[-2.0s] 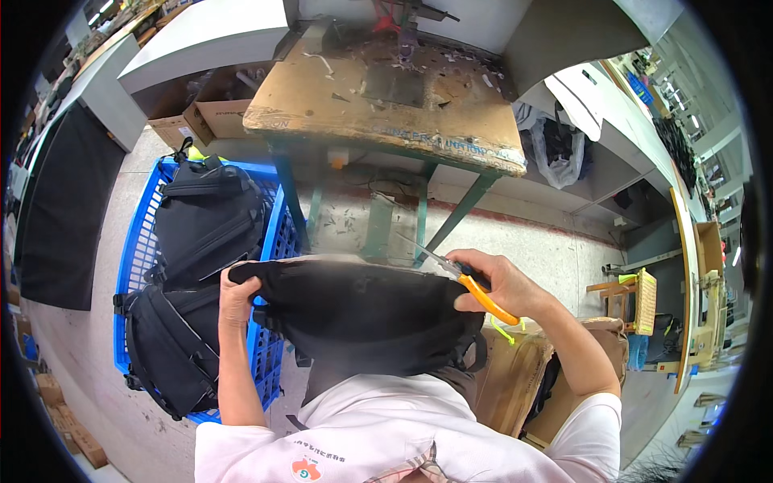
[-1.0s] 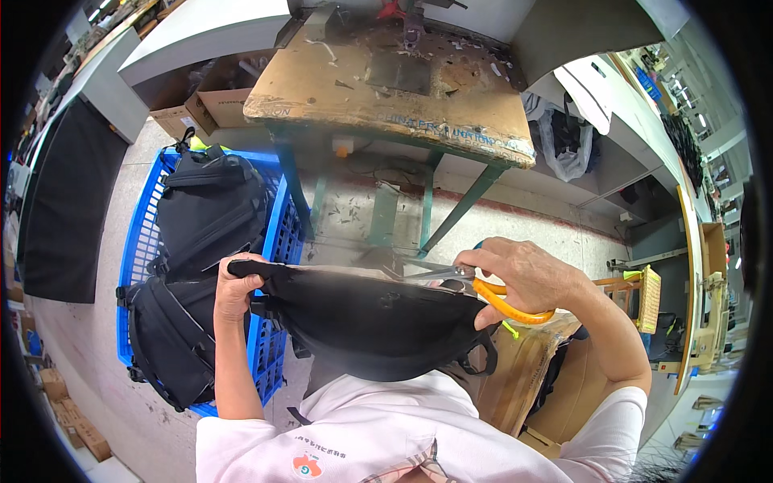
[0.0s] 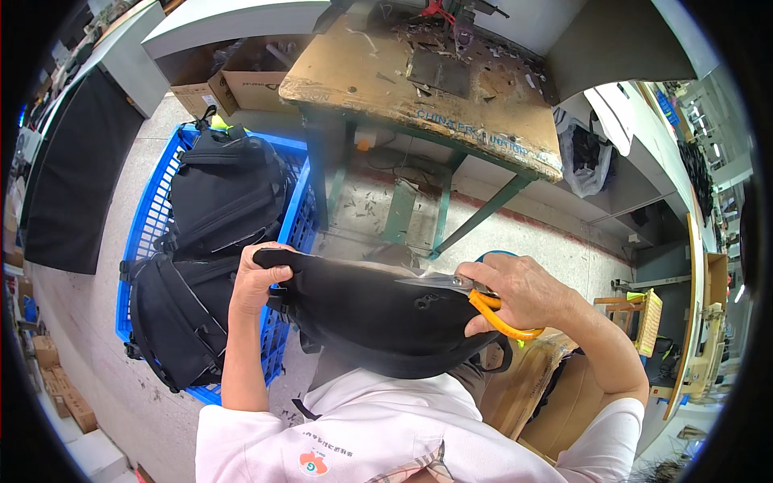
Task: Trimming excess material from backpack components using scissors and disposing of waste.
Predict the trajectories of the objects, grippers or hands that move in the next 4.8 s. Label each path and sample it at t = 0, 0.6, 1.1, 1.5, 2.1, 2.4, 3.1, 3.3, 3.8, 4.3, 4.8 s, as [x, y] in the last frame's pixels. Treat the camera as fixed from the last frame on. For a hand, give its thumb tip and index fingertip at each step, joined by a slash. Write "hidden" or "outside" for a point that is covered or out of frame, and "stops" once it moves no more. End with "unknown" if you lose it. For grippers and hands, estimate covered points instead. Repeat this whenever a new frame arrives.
scissors with orange and teal handles: [476, 293] [470, 293] [458, 291] [451, 287] [432, 286] [430, 287] [413, 273] [389, 276] [399, 264] [497, 235] [454, 146]
black backpack panel with beige zippered lining: [380, 314] [382, 313] [382, 315] [378, 315] [375, 317] [374, 319] [373, 319] [376, 325] [378, 313] [325, 258] [286, 127]
left hand: [293, 277]/[294, 258] [299, 276]/[300, 259] [303, 277]/[304, 260] [303, 278]/[305, 262] [309, 281]/[312, 264] [312, 282]/[313, 264] [327, 290]/[327, 270] [335, 293]/[338, 270] [317, 286]/[322, 267] [200, 202]/[200, 191] [181, 48]/[188, 44]
right hand: [467, 337]/[467, 281] [461, 331]/[465, 284] [450, 325]/[451, 275] [442, 323]/[445, 273] [421, 324]/[426, 272] [420, 325]/[425, 274] [406, 314]/[406, 253] [384, 325]/[381, 260] [392, 302]/[393, 249] [491, 258]/[470, 219] [414, 143]/[428, 129]

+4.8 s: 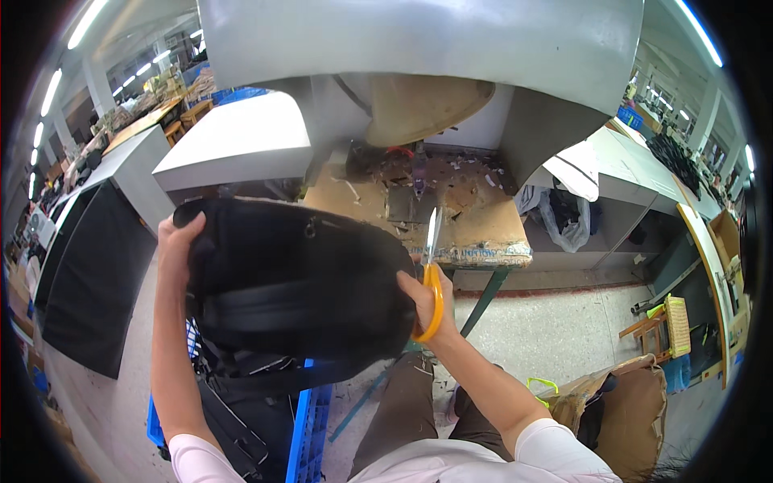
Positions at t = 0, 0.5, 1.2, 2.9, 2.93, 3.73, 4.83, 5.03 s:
scissors with orange and teal handles: [430, 272] [425, 239] [457, 366] [463, 367] [463, 366] [455, 353] [429, 232] [432, 230]
black backpack panel with beige zippered lining: [300, 284] [308, 224] [365, 393] [351, 399] [351, 399] [351, 387] [310, 218] [314, 215]
left hand: [203, 216]/[207, 211] [232, 150]/[231, 152] [269, 352]/[263, 344] [255, 356]/[250, 342] [255, 356]/[249, 342] [244, 349]/[241, 337] [246, 130]/[244, 127] [253, 123]/[252, 129]
right hand: [399, 278]/[408, 263] [399, 233]/[407, 228] [439, 380]/[446, 360] [454, 385]/[455, 353] [454, 385]/[455, 353] [434, 371]/[440, 345] [402, 229]/[417, 220] [406, 229]/[423, 221]

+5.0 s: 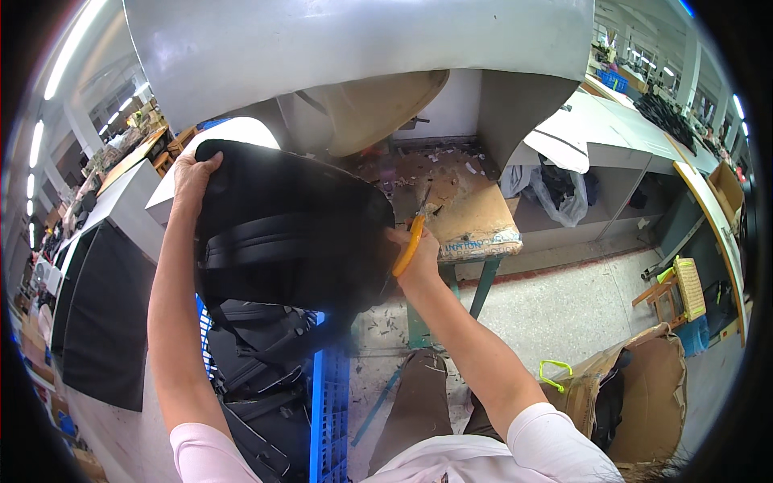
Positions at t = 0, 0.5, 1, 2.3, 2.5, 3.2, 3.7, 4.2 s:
scissors with orange and teal handles: [415, 227] [451, 277] [495, 335] [481, 330] [422, 381] [447, 354] [452, 255] [452, 238]
black backpack panel with beige zippered lining: [295, 229] [315, 269] [355, 372] [328, 403] [331, 402] [377, 378] [346, 308] [349, 287]
left hand: [223, 150]/[223, 156] [233, 200]/[237, 198] [242, 351]/[239, 340] [234, 403]/[232, 393] [303, 444]/[290, 438] [280, 360]/[287, 350] [240, 289]/[233, 273] [249, 260]/[242, 248]
right hand: [388, 230]/[406, 220] [421, 282]/[437, 264] [478, 363]/[483, 313] [459, 387]/[450, 322] [416, 417]/[401, 370] [448, 399]/[418, 355] [438, 288]/[426, 261] [438, 264]/[433, 249]

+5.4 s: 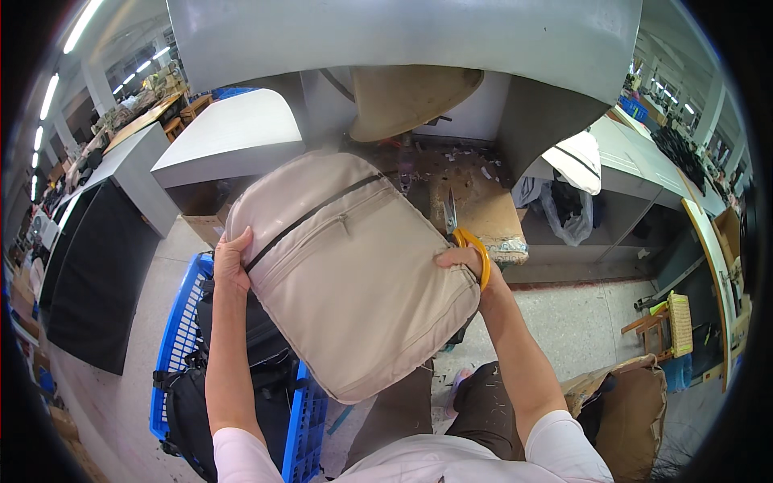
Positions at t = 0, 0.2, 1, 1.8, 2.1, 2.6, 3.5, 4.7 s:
scissors with orange and teal handles: [459, 235] [461, 238] [368, 316] [386, 392] [431, 308] [455, 264] [472, 245] [504, 262]
black backpack panel with beige zippered lining: [353, 273] [352, 274] [389, 384] [224, 338] [275, 290] [309, 255] [321, 252] [341, 263]
left hand: [252, 228]/[246, 216] [252, 225]/[247, 214] [350, 375]/[350, 302] [149, 384]/[150, 367] [201, 347]/[191, 325] [242, 300]/[232, 279] [255, 286]/[253, 266] [289, 306]/[289, 280]
right hand: [444, 260]/[439, 248] [446, 259]/[441, 252] [390, 373]/[346, 321] [367, 416]/[363, 376] [398, 324]/[409, 296] [427, 273]/[440, 256] [445, 256]/[455, 236] [478, 271]/[486, 252]

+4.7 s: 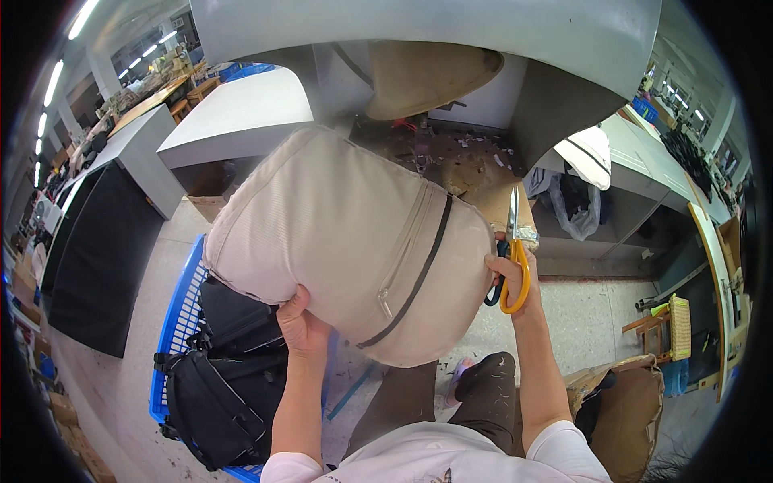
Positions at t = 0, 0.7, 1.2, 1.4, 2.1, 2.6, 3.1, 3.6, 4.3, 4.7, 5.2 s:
scissors with orange and teal handles: [513, 250] [407, 331] [482, 373] [554, 374] [549, 463] [540, 437] [650, 436] [668, 401] [620, 386] [575, 371] [554, 389]
black backpack panel with beige zippered lining: [350, 245] [256, 391] [168, 352] [218, 309] hidden hidden hidden hidden hidden hidden hidden
black backpack panel with straps and beige lining: hidden hidden hidden hidden [553, 421] [547, 408] [605, 427] [676, 394] [535, 420] [473, 405] [445, 392]
left hand: [296, 288]/[297, 262] [194, 404]/[176, 394] [120, 342]/[117, 341] [175, 266]/[176, 265] [338, 374]/[336, 379] [326, 375]/[328, 381] [503, 394]/[514, 381] [623, 432]/[638, 403] [531, 402]/[539, 391] [402, 341]/[415, 324] [328, 266]/[327, 279]
right hand: [488, 258]/[496, 239] [385, 350]/[387, 321] [460, 382]/[464, 358] [542, 382]/[553, 364] [547, 450]/[545, 457] [538, 432]/[541, 442] [643, 434]/[656, 432] [658, 407]/[682, 397] [589, 408]/[629, 361] [553, 389]/[567, 358] [527, 398]/[551, 366]

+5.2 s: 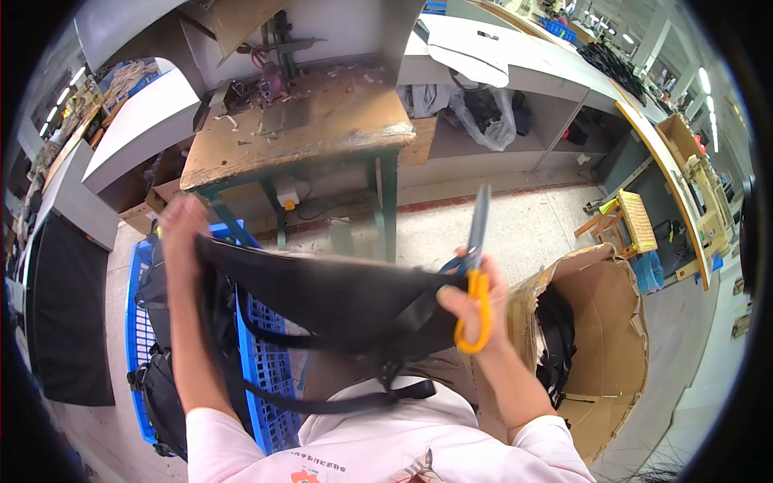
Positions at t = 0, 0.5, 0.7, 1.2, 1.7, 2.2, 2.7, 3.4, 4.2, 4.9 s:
scissors with orange and teal handles: [473, 278] [455, 294] [467, 302] [482, 310] [477, 316] [472, 320] [451, 309] [434, 308] [429, 302] [415, 303]
black backpack panel with straps and beige lining: [338, 302] [346, 303] [350, 303] [357, 306] [352, 312] [346, 314] [340, 311] [327, 311] [322, 310] [315, 311]
left hand: [205, 204]/[209, 218] [265, 240]/[268, 227] [258, 226]/[259, 215] [259, 221]/[262, 214] [256, 225]/[258, 220] [252, 231]/[252, 228] [248, 236]/[249, 229] [246, 245]/[247, 238] [243, 249]/[245, 243] [243, 254]/[245, 248]
right hand: [442, 294]/[460, 251] [429, 312]/[438, 282] [447, 333]/[456, 283] [474, 354]/[474, 294] [465, 342]/[470, 304] [460, 354]/[464, 310] [440, 348]/[442, 296] [422, 348]/[429, 299] [416, 347]/[422, 291] [403, 341]/[415, 299]

